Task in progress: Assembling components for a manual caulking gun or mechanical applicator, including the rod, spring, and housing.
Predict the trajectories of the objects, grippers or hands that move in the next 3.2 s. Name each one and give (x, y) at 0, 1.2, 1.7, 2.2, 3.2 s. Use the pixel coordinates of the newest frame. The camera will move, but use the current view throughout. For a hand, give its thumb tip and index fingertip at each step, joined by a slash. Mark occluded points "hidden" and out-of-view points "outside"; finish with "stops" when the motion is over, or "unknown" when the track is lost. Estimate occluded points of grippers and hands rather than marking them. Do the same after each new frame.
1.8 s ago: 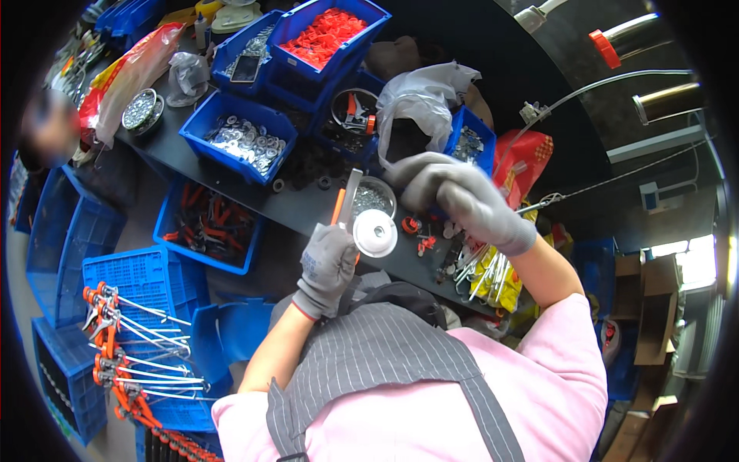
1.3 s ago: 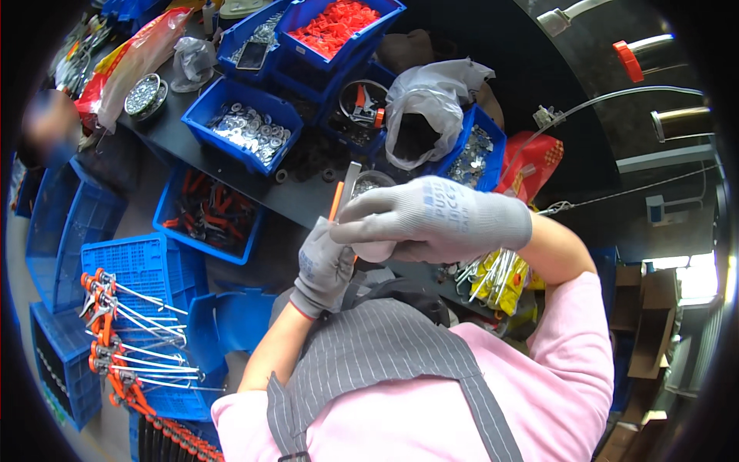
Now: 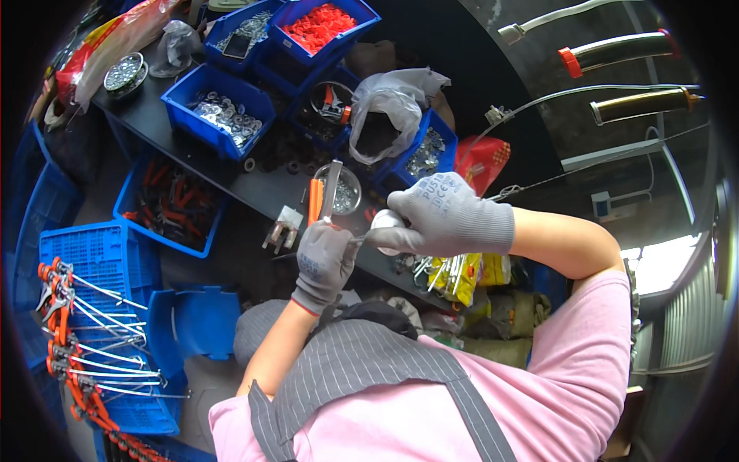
orange caulking gun handle with plunger rod: (330, 208) (312, 324) (548, 305) (572, 392) (530, 407)
left hand: (359, 239)/(351, 239) (254, 318)/(240, 310) (224, 294)/(234, 300) (128, 221)/(134, 240) (524, 142)/(526, 157)
right hand: (384, 245)/(409, 213) (523, 273)/(525, 253) unknown

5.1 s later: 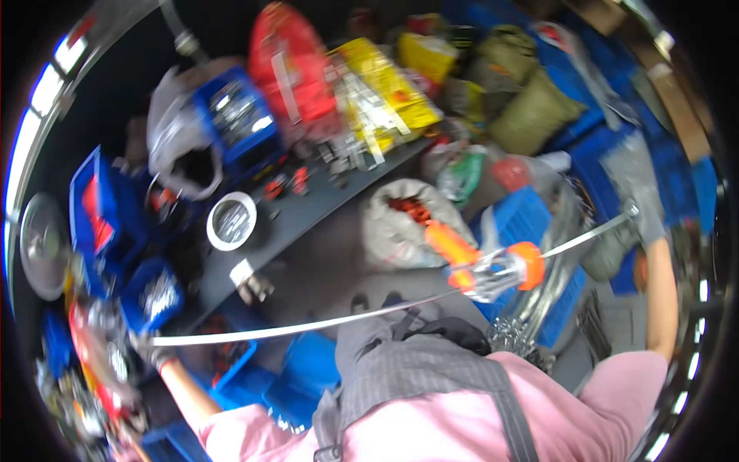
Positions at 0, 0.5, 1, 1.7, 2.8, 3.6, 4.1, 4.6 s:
orange caulking gun handle with plunger rod: (494, 273) (568, 318) (607, 351) (638, 383) (609, 402) (571, 456) (610, 423) (635, 372)
left hand: (136, 340)/(132, 333) (166, 290)/(176, 282) (463, 187)/(450, 187) (530, 185)/(520, 185) (500, 179)/(508, 175) (594, 320)/(587, 314) (579, 330)/(574, 334) (608, 325)/(605, 321)
right hand: (636, 198)/(637, 183) (654, 262)/(649, 269) (645, 351)/(644, 351) unknown

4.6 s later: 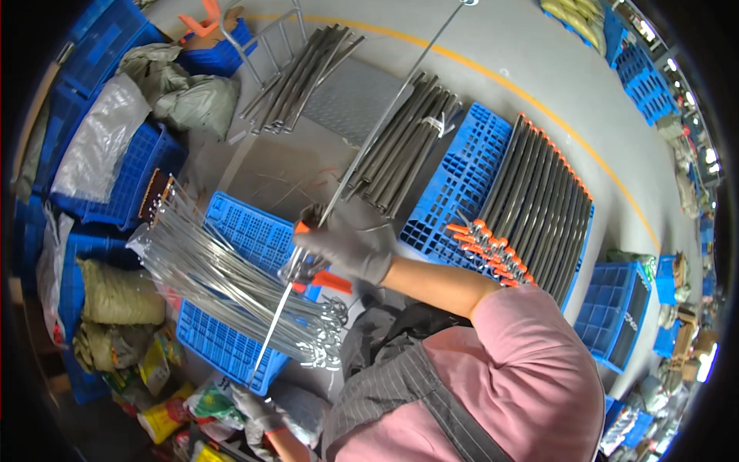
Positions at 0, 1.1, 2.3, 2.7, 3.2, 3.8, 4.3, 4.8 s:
orange caulking gun handle with plunger rod: (306, 263) (311, 176) (289, 365) outside outside outside outside outside
shiny steel barrel tube: hidden (375, 124) (445, 60) outside outside outside (62, 340) hidden
left hand: (239, 375)/(237, 377) (321, 177)/(309, 176) (300, 354)/(282, 343) outside outside outside outside outside
right hand: (300, 242)/(310, 232) (351, 141)/(359, 143) (440, 93)/(431, 93) outside outside outside unknown

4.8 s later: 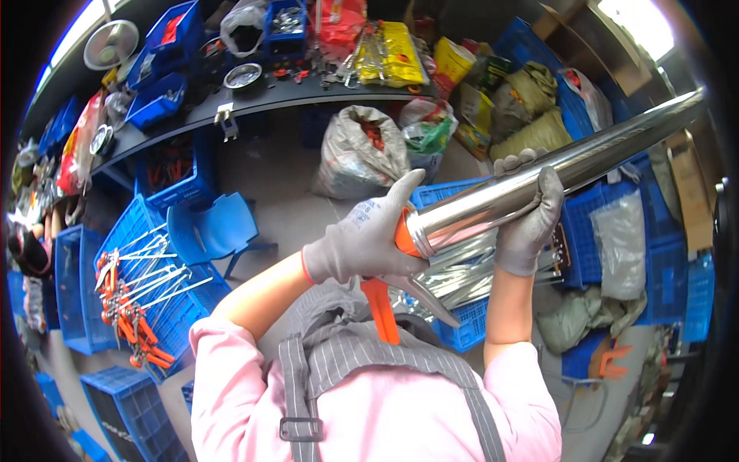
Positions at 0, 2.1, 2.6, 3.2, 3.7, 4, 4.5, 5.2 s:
orange caulking gun handle with plunger rod: (395, 248) (231, 87) (244, 121) (233, 102) (189, 95) (172, 104) (157, 118) (147, 125)
shiny steel barrel tube: (548, 176) (165, 75) (176, 94) (170, 89) (130, 102) (115, 118) (102, 130) (139, 79)
orange ring end cap: hidden hidden hidden hidden (344, 94) (323, 78) (233, 33) outside
left hand: (413, 264)/(417, 170) (159, 64)/(156, 66) (167, 73)/(163, 76) (170, 84)/(163, 86) (146, 101)/(139, 99) (138, 114)/(131, 111) (136, 129)/(134, 122) (151, 107)/(144, 101)
right hand: (548, 172)/(543, 149) (335, 93)/(335, 96) (349, 130)/(351, 139) (350, 113)/(356, 117) (340, 95)/(344, 101) (320, 76)/(324, 83) (231, 33)/(235, 32) outside

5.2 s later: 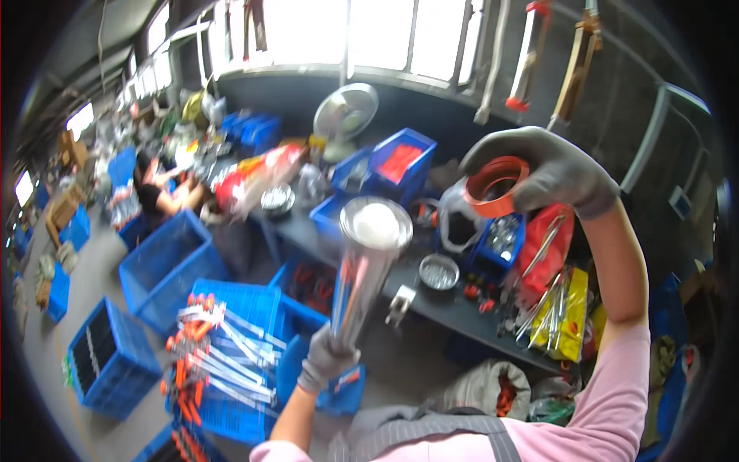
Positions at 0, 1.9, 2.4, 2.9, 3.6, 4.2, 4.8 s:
orange caulking gun handle with plunger rod: (344, 381) (306, 375) (308, 319) (392, 269) (499, 296) (525, 318) (486, 300)
shiny steel barrel tube: (358, 283) (395, 356) (404, 312) (491, 249) (592, 297) (615, 312) (632, 320)
left hand: (359, 353)/(352, 333) (304, 367)/(313, 366) (301, 319)/(307, 316) (386, 268)/(403, 265) (501, 290)/(522, 289) (535, 314)/(557, 315) (518, 314)/(541, 330)

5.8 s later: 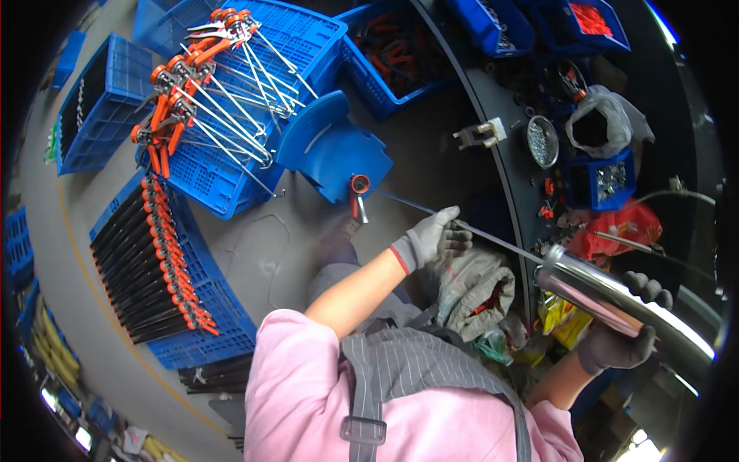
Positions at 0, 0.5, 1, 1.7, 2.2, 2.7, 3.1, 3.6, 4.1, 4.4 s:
orange caulking gun handle with plunger rod: (359, 191) (354, 169) (483, 183) (643, 413) (587, 380) (526, 327) (532, 317) (558, 328) (550, 355) (553, 363)
shiny steel barrel tube: (618, 303) (461, 156) (607, 214) hidden (564, 455) (486, 415) (484, 390) (520, 408) (518, 420) (524, 412)
orange ring end cap: hidden hidden hidden hidden outside outside (474, 448) (514, 454) (514, 461) outside
left hand: (452, 206)/(462, 228) (359, 178)/(355, 155) (481, 195)/(495, 162) (629, 427)/(672, 394) (576, 380)/(609, 372) (511, 333)/(537, 334) (511, 324)/(539, 327) (534, 348)/(564, 353) (565, 349)/(573, 325) (538, 375)/(585, 341)
right hand: (648, 338)/(662, 290) (471, 153)/(494, 135) (624, 218)/(631, 199) unknown

